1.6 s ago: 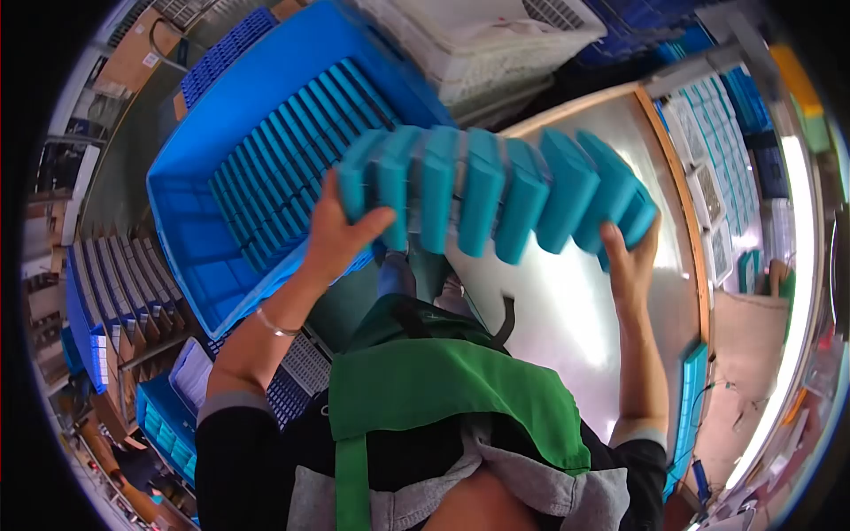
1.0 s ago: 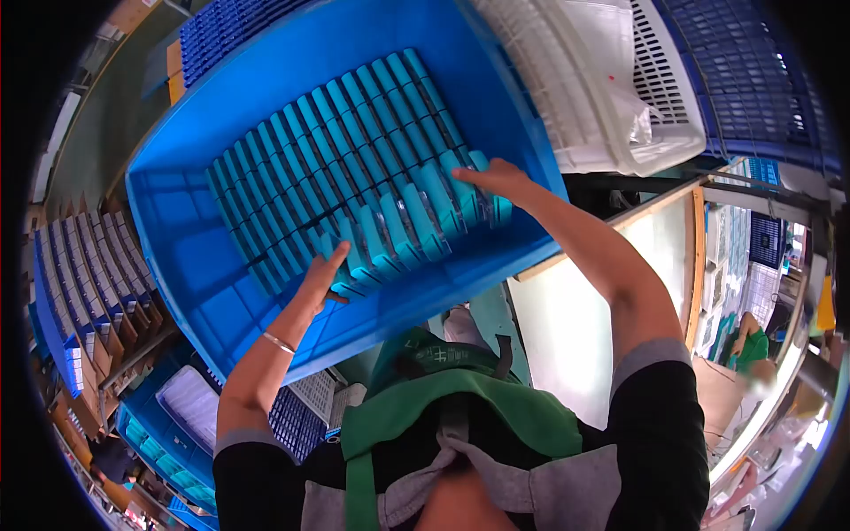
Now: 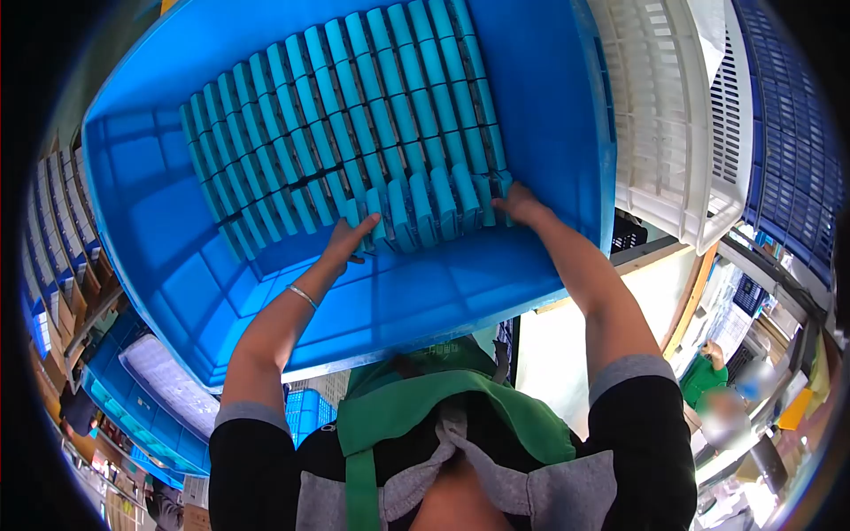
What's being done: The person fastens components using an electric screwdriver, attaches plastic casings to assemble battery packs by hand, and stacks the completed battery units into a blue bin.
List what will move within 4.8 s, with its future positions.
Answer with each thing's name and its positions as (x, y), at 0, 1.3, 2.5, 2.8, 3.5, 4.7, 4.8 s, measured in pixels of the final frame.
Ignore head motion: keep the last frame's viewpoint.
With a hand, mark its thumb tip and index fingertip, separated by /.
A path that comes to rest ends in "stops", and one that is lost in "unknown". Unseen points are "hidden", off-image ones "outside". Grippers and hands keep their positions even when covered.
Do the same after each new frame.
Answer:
row of teal battery packs: (428, 208) (536, 302) hidden hidden hidden hidden hidden
teal battery pack: hidden hidden (600, 456) (600, 456) hidden (564, 473) (564, 474)
left hand: (378, 216)/(365, 214) (378, 251)/(375, 237) (543, 466)/(546, 464) (558, 469)/(563, 467) (593, 459)/(598, 458) (565, 477)/(571, 477) (566, 477)/(572, 478)
right hand: (487, 206)/(508, 196) (572, 351)/(590, 326) (507, 482)/(511, 479) (549, 477)/(554, 476) (579, 478)/(585, 476) (559, 476)/(567, 476) (561, 477)/(569, 478)

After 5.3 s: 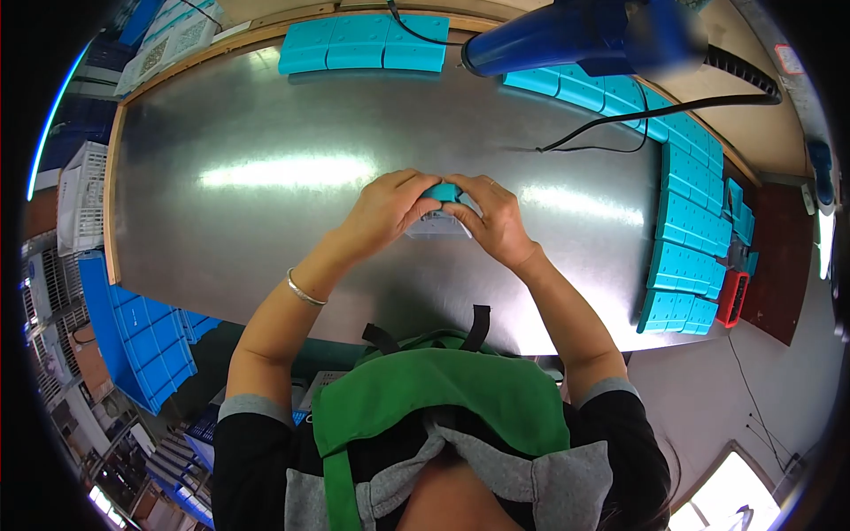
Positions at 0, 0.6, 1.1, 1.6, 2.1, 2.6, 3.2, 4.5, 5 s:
blue electric screwdriver: (578, 37) (578, 37) (578, 37) (685, 154) (506, 165) (507, 164) (576, 227) (661, 192) (613, 127)
teal battery pack: (440, 202) (418, 193) (430, 185) (438, 179) (446, 173) (445, 174) (447, 173) (446, 184) (446, 184)
teal battery pack: (533, 80) (533, 80) (533, 80) (533, 80) (533, 80) (533, 80) (533, 80) (542, 138) (532, 136)
left hand: (436, 209)/(436, 186) (420, 233)/(427, 212) (419, 217)/(417, 186) (428, 210)/(425, 156) (431, 203)/(436, 150) (431, 204)/(436, 150) (430, 210)/(437, 151) (523, 148)/(540, 118) (515, 157)/(540, 108)
right hand: (446, 211)/(450, 180) (450, 225)/(439, 212) (505, 111)/(524, 81) (678, 152)/(695, 72) (456, 157)/(472, 141) (457, 159)/(482, 130) (538, 210)/(566, 170) (654, 171)/(661, 156) (586, 110)/(603, 102)

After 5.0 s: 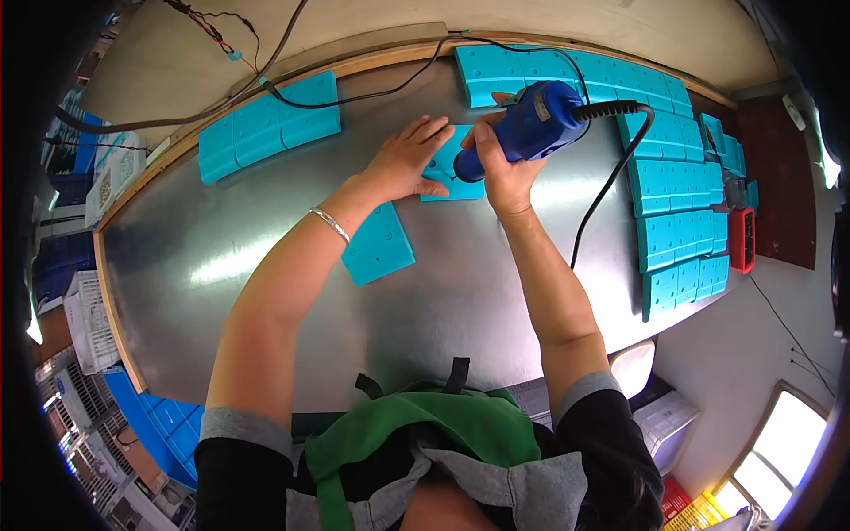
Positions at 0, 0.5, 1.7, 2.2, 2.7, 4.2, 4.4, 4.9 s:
blue electric screwdriver: (521, 130) (585, 77) (533, 47) (606, 59) (607, 50) (663, 70) (609, 51) (328, 41)
left hand: (441, 194)/(450, 129) (460, 169)/(460, 108) (486, 128)/(482, 77) (536, 128)/(541, 84) (534, 131)/(540, 84) (560, 117)/(575, 71) (434, 105)/(433, 68) (303, 169)/(291, 122)
right hand: (476, 126)/(498, 104) (556, 59)/(572, 50) (526, 12)/(538, 15) (607, 29)/(611, 33) (582, 39)/(592, 41) (651, 45)/(649, 46) (592, 27)/(596, 33) (289, 44)/(302, 37)

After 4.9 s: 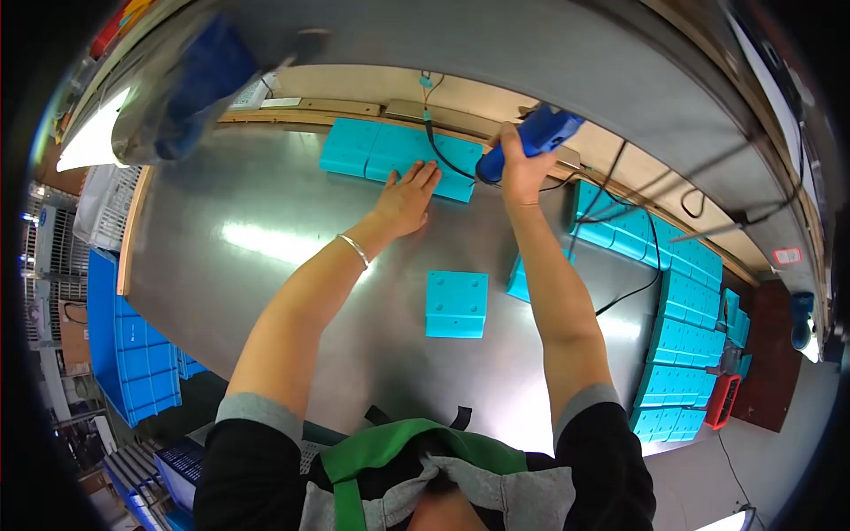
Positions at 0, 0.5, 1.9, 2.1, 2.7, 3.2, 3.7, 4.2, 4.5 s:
blue electric screwdriver: (529, 142) hidden (372, 105) (327, 102) (348, 97) (560, 236) (635, 232) (594, 236) (594, 236)
teal battery pack: (523, 279) (523, 279) (523, 279) (523, 279) (523, 279) (523, 279) (523, 279) (523, 279) (546, 272)
left hand: (424, 215)/(436, 171) (422, 213)/(436, 169) (345, 204)/(348, 160) (339, 208)/(348, 166) (342, 198)/(348, 164) (338, 204)/(350, 165) (340, 200)/(353, 162) (403, 207)/(424, 179) (437, 186)/(467, 163)
right hand: (505, 125)/(514, 126) (462, 115)/(472, 118) (358, 97)/(371, 90) (317, 90)/(333, 86) (328, 112)/(349, 99) (581, 221)/(576, 212) (629, 211)/(647, 196) (511, 325)/(516, 317) (555, 287)/(546, 291)

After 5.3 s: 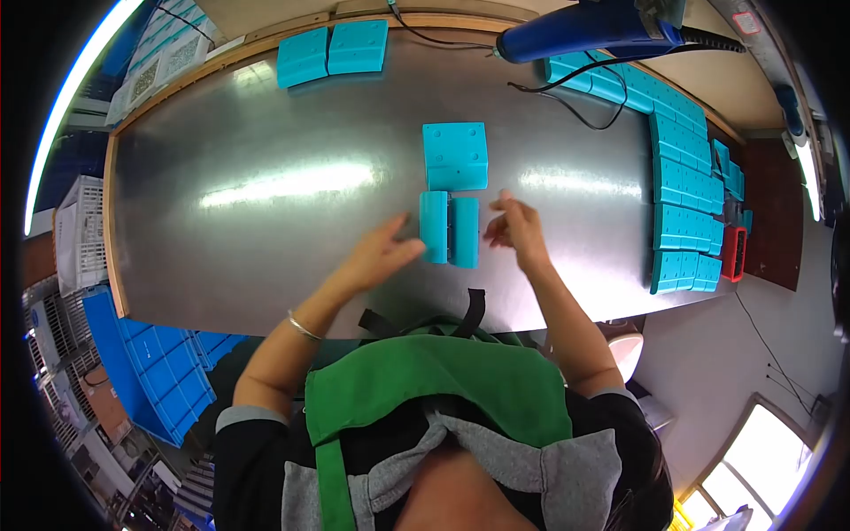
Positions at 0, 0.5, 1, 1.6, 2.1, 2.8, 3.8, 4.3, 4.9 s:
teal battery pack: (456, 155) (440, 146) (536, 193) (488, 256) (488, 256) (476, 247) stops
teal battery pack: (434, 226) (434, 226) (434, 226) (434, 226) (434, 226) (423, 228) (420, 220) stops
teal battery pack: (357, 46) (360, 43) (365, 193) (401, 233) (401, 233) (391, 234) (390, 228) stops
teal battery pack: (303, 57) (303, 57) (303, 57) (307, 49) (316, 59) (366, 233) (362, 230) stops
teal battery pack: (568, 70) (568, 70) (568, 70) (593, 74) (584, 189) (506, 251) stops
teal battery pack: (608, 82) (608, 82) (608, 82) (608, 82) (608, 82) (608, 82) (625, 123) (636, 158) (320, 227)
teal battery pack: (639, 92) (639, 92) (639, 92) (639, 92) (639, 92) (639, 92) (640, 131) (639, 154) (537, 231)
left hand: (417, 241)/(404, 211) (362, 62)/(396, 36) (364, 205)/(355, 164) (295, 95)/(313, 54) (292, 75)/(315, 38) (369, 228)/(360, 197) (605, 94)/(624, 81) (637, 163)/(637, 135) (315, 236)/(300, 217)
right hand: (499, 196)/(492, 208) (459, 159)/(469, 167) (549, 180)/(568, 173) (579, 80)/(574, 88) (594, 188)/(599, 187) (521, 247)/(521, 235) (650, 103)/(643, 104) (649, 160)/(643, 162) (525, 232)/(532, 232)

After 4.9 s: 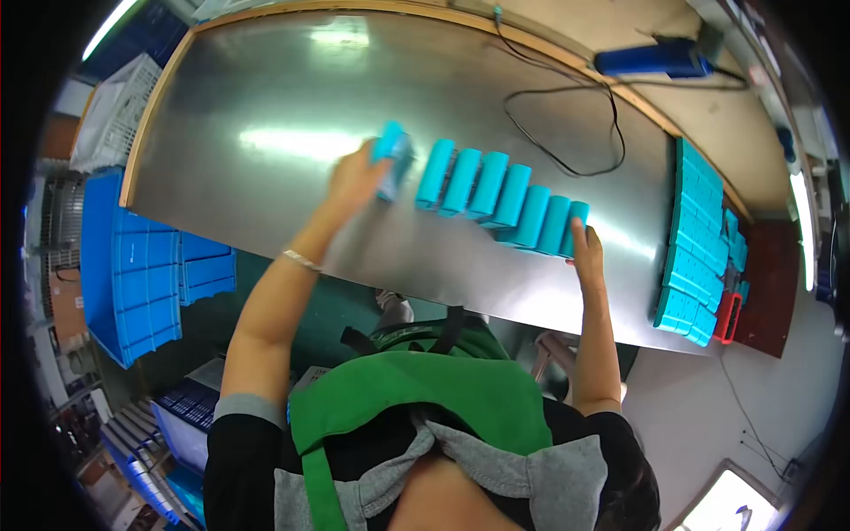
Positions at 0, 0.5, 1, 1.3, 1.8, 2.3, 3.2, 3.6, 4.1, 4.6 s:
teal battery pack: (530, 218) (383, 183) (209, 144) (159, 152) (76, 227) (122, 278) (163, 279) (158, 270) hidden hidden
teal battery pack: (510, 198) (381, 171) (220, 148) (172, 154) (81, 231) (126, 287) (164, 289) (158, 279) hidden hidden
teal battery pack: (487, 186) (343, 167) (195, 161) (153, 171) (76, 247) (120, 298) (160, 298) (157, 289) hidden hidden
teal battery pack: (461, 182) (322, 171) (189, 175) (151, 187) (76, 262) (119, 309) (158, 308) (156, 298) hidden hidden
teal battery pack: (434, 174) (304, 169) (184, 185) (151, 197) (78, 274) (124, 321) (166, 317) (168, 309) hidden hidden
teal battery pack: (552, 226) (418, 184) (224, 130) (169, 137) (76, 213) (123, 268) (163, 267) (156, 259) hidden hidden
teal battery pack: (390, 159) (277, 166) (170, 193) (139, 208) (76, 288) (123, 331) (164, 326) (167, 318) hidden hidden
teal battery pack: (575, 230) (441, 173) (238, 111) (180, 115) (82, 190) (123, 256) (163, 256) (156, 248) hidden hidden
left hand: (388, 160)/(376, 143) (279, 185)/(269, 159) (161, 191)/(169, 189) (130, 206)/(135, 204) (71, 279)/(74, 278) (110, 318)/(123, 327) (166, 323)/(171, 334) (165, 331)/(167, 337) (125, 288)/(126, 286) (203, 254)/(207, 247)
right hand: (571, 219)/(571, 230) (415, 174)/(444, 179) (219, 127)/(247, 111) (160, 136)/(188, 107) (74, 215)/(81, 197) (117, 269)/(130, 260) (148, 271)/(151, 259) (157, 268)/(160, 262) (118, 263)/(124, 260) (277, 348)/(285, 334)

